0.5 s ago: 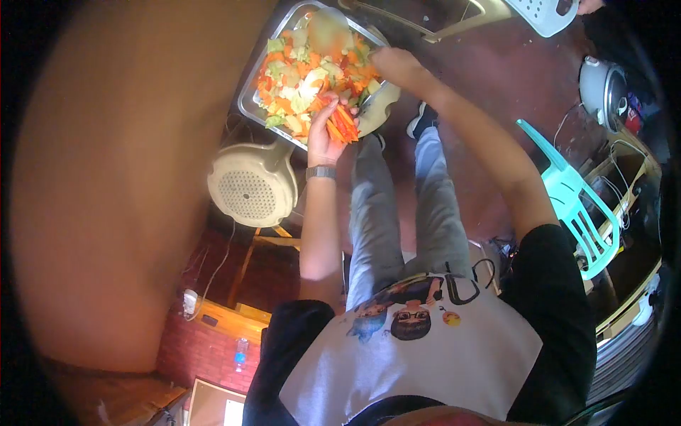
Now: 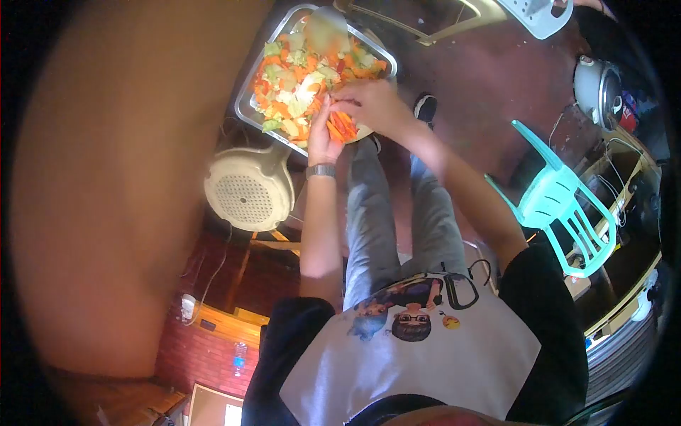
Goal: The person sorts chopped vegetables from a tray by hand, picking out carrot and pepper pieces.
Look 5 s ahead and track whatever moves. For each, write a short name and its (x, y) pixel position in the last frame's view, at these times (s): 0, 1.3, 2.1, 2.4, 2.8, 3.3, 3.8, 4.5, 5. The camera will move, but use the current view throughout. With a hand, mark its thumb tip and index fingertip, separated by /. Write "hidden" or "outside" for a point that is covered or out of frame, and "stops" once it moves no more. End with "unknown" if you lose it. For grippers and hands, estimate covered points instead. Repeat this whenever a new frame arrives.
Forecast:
bunch of orange-red pepper and carrot strips: (340, 125) (322, 136) (297, 154) (299, 154) (306, 151) (305, 148) (305, 148) (286, 161) (285, 167)
left hand: (321, 99)/(330, 93) (298, 117)/(307, 112) (267, 140)/(277, 134) (268, 138)/(278, 132) (276, 134)/(286, 128) (276, 133)/(286, 127) (276, 134)/(285, 127) (252, 149)/(260, 143) (255, 156)/(262, 151)
right hand: (338, 106)/(337, 97) (360, 104)/(371, 101) (352, 76)/(354, 68) (334, 57)/(325, 47) (349, 99)/(341, 82) (353, 59)/(341, 52) (349, 85)/(341, 80) (327, 108)/(317, 106) (326, 67)/(307, 58)

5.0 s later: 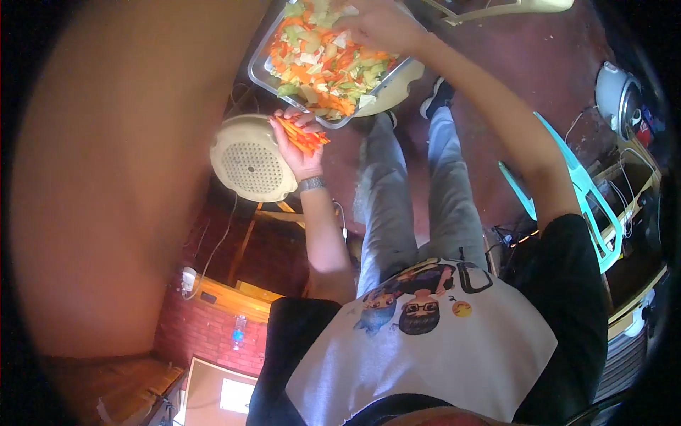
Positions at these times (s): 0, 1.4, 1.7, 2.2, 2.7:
bunch of orange-red pepper and carrot strips: (303, 136) (304, 139) (305, 136) (310, 123) (310, 125)
left hand: (269, 123)/(278, 117) (272, 124)/(284, 120) (274, 121)/(285, 117) (279, 110)/(291, 102) (280, 109)/(293, 105)
right hand: (357, 31)/(336, 19) (345, 80)/(353, 77) (368, 77)/(368, 82) (360, 58)/(360, 57) (356, 55)/(349, 46)

